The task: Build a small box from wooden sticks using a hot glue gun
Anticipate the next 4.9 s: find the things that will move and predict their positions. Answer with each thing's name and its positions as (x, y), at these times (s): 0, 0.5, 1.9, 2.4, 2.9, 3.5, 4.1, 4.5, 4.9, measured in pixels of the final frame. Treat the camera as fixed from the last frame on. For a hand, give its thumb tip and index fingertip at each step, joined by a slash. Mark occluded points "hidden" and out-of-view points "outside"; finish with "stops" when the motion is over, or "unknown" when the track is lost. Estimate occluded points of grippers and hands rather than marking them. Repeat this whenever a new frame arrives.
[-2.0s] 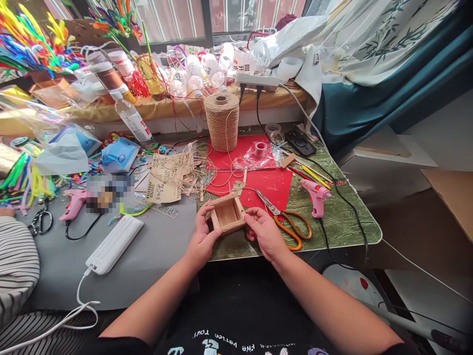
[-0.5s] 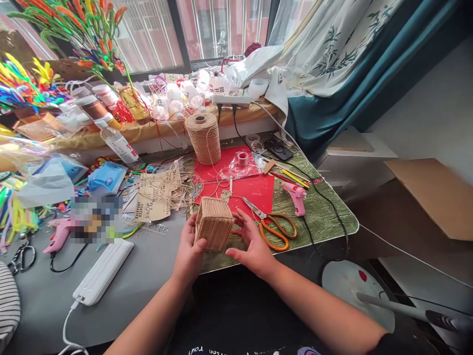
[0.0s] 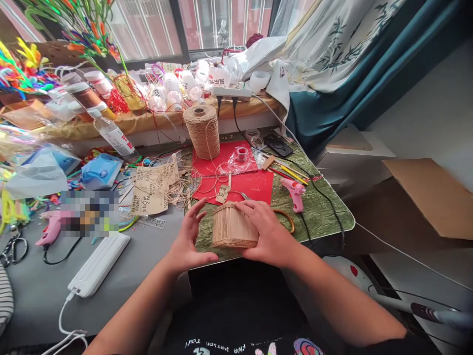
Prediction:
small wooden stick box: (234, 227) (234, 227) (226, 217) (231, 217) stops
pink hot glue gun: (294, 192) (294, 192) (294, 192) (295, 192) (289, 227) (260, 261) (255, 267) stops
left hand: (219, 256)/(204, 204) (231, 248)/(229, 214) (223, 242)/(223, 223) stops
right hand: (241, 248)/(234, 205) (236, 245)/(232, 203) (227, 241)/(221, 240) (287, 200)/(297, 192) (280, 231)/(276, 228) (253, 265)/(247, 259) (250, 270)/(251, 267) (251, 266)/(253, 268) (252, 265)/(257, 269)

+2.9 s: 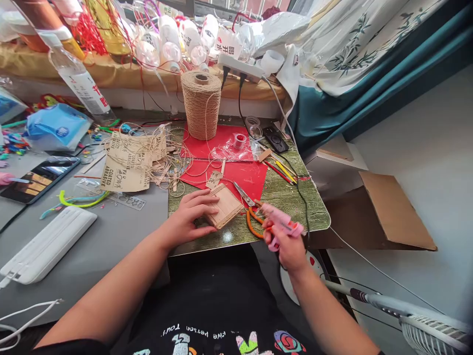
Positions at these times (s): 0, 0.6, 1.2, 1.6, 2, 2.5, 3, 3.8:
pink hot glue gun: (281, 222) (249, 253) (243, 258) (242, 258) (243, 257) (249, 256) (251, 248) (252, 246)
right hand: (272, 224)/(267, 221) (241, 256)/(237, 250) (237, 260)/(239, 257) (239, 256)/(240, 259) (239, 256)/(244, 260) (243, 257)/(242, 250) (243, 250)/(244, 247) (243, 248)/(244, 244)

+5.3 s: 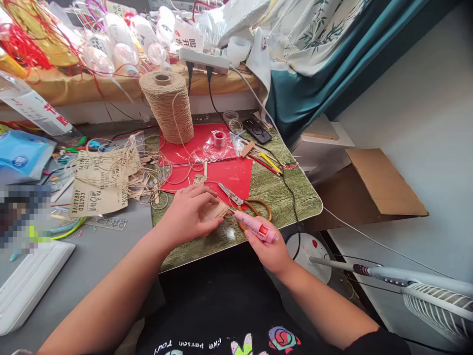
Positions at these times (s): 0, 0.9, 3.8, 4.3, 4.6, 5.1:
small wooden stick box: (214, 210) (218, 208) (213, 216) (204, 216) stops
pink hot glue gun: (257, 227) (254, 225) (284, 183) stops
left hand: (221, 217)/(219, 206) (224, 211)/(220, 208) (202, 212)/(212, 208) (206, 235)/(181, 201) stops
right hand: (246, 231)/(247, 232) (252, 229)/(255, 230) (285, 193)/(290, 183) (232, 215)/(228, 202) (231, 212)/(227, 207) (229, 213)/(229, 209)

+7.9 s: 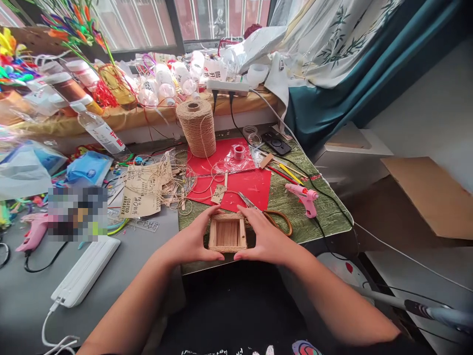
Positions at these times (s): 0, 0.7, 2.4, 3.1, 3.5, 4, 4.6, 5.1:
small wooden stick box: (228, 234) (226, 233) (226, 234) (226, 233) (226, 233) (231, 235) (205, 230) (181, 226)
left hand: (221, 258)/(219, 204) (217, 212)/(215, 214) (218, 216)/(217, 217) (219, 212)/(220, 216) (214, 206)/(219, 210) (229, 251)/(238, 207) (206, 250)/(189, 208) (166, 231)/(183, 213)
right hand: (237, 256)/(237, 206) (222, 212)/(225, 216) unknown

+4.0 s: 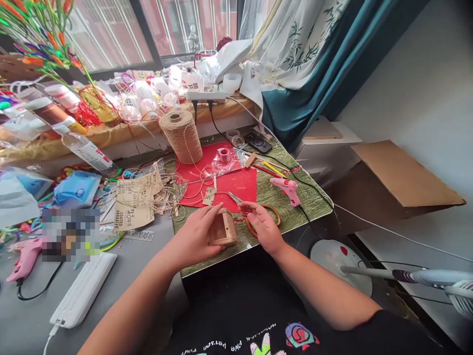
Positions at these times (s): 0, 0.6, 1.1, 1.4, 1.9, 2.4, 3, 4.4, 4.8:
small wooden stick box: (222, 231) (199, 230) (175, 229) (181, 231) (189, 233) (181, 231) (178, 226) stops
left hand: (223, 245)/(226, 204) (202, 248)/(182, 212) (161, 235)/(176, 217) (164, 236)/(183, 218) (172, 238)/(186, 220) (167, 241)/(173, 221) (162, 232)/(171, 215) (155, 228)/(174, 210) (156, 227)/(175, 210)
right hand: (248, 215)/(242, 205) (235, 230)/(231, 212) (226, 238)/(222, 230) (217, 250)/(212, 239) (211, 252)/(203, 238) (217, 235)/(220, 211) (214, 250)/(213, 248) (215, 255)/(212, 258) (213, 251)/(207, 255)

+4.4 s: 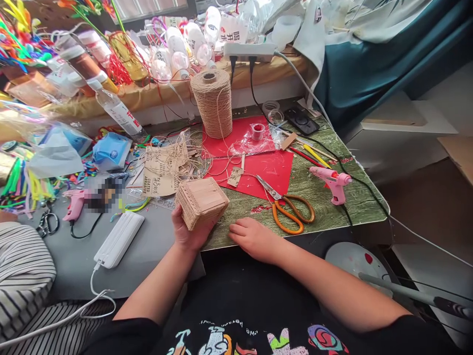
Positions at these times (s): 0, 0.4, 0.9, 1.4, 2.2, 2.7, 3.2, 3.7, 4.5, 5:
right hand: (235, 239)/(231, 240) (234, 234)/(227, 236) (234, 228)/(227, 230) (233, 228)/(231, 229) (236, 228)/(237, 231) (237, 227)/(240, 232) (237, 231)/(239, 234) (235, 230)/(235, 232) (233, 228)/(238, 230) (235, 230)/(234, 225)

